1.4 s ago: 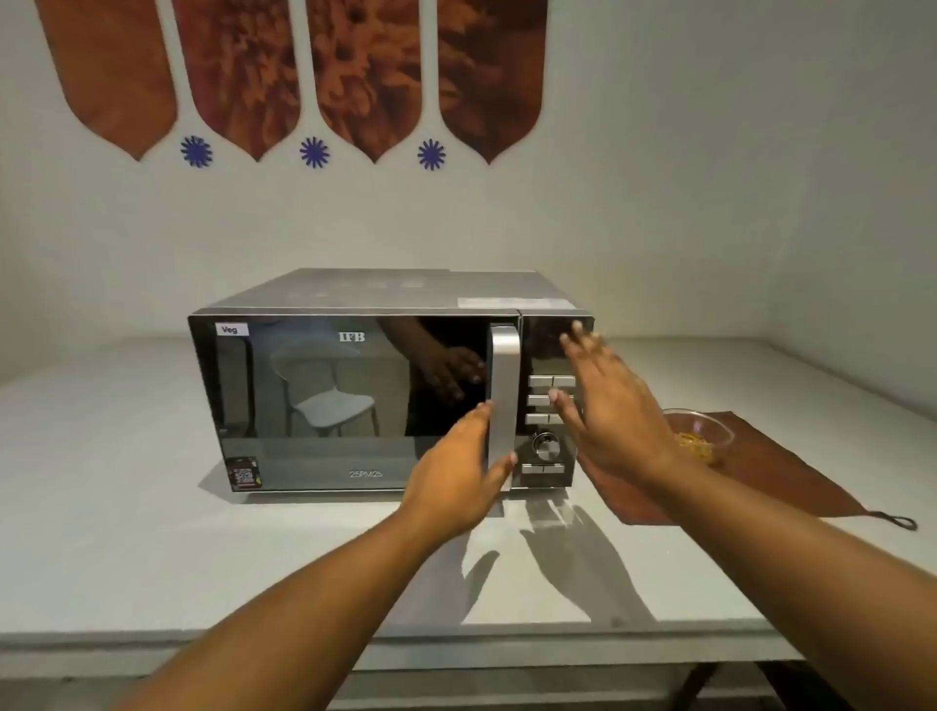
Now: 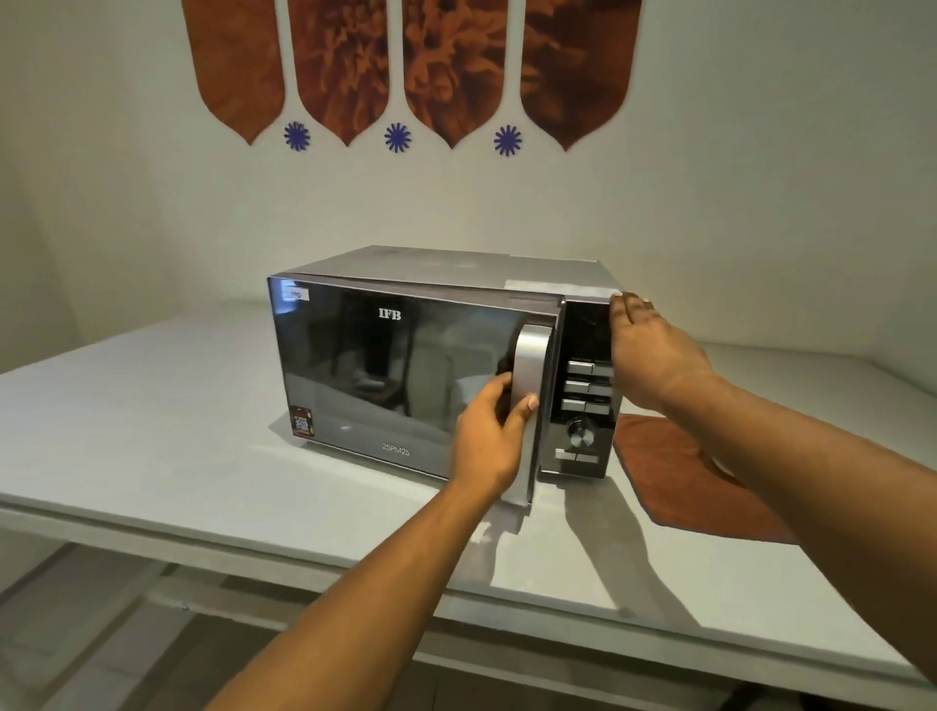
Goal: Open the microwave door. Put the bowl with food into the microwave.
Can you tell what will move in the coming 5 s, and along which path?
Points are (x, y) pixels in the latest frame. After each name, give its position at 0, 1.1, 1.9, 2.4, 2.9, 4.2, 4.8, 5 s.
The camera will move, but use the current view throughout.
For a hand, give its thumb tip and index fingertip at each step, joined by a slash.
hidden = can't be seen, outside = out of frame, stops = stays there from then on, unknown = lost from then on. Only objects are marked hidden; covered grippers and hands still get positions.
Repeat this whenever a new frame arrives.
black microwave door with silver handle: (403, 388) (297, 415) (167, 447) stops
glass bowl with yellow snacks: hidden hidden (747, 441) (650, 435) (517, 428) (429, 356) (433, 357) (427, 351)
left hand: (532, 398)/(519, 375) (108, 566)/(22, 488) (556, 520)/(525, 481) (552, 515)/(524, 476) (469, 426)/(465, 414) (449, 364)/(420, 346) (455, 365)/(419, 341) (443, 372)/(429, 362)
right hand: (630, 347)/(620, 291) (610, 371)/(636, 326) (726, 456)/(755, 435) unknown

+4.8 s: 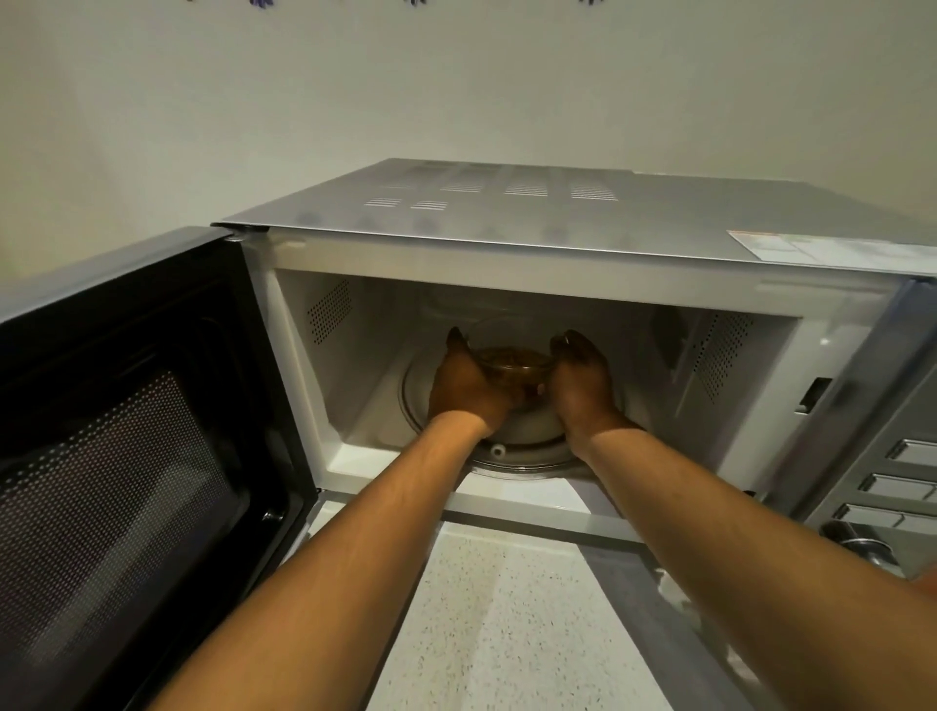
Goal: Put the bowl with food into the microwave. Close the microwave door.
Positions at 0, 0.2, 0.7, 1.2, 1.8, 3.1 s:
black microwave door with silver handle: (124, 491) (124, 491) (124, 491) (124, 491) (196, 446) (473, 369)
glass bowl with yellow snacks: (512, 374) (513, 375) (581, 470) (581, 470) (581, 470) hidden
left hand: (542, 376)/(472, 328) (526, 394)/(501, 377) (599, 699)/(493, 582) outside unknown
right hand: (560, 343)/(563, 330) (558, 333)/(591, 315) (633, 639)/(640, 555) outside outside/(668, 705) outside

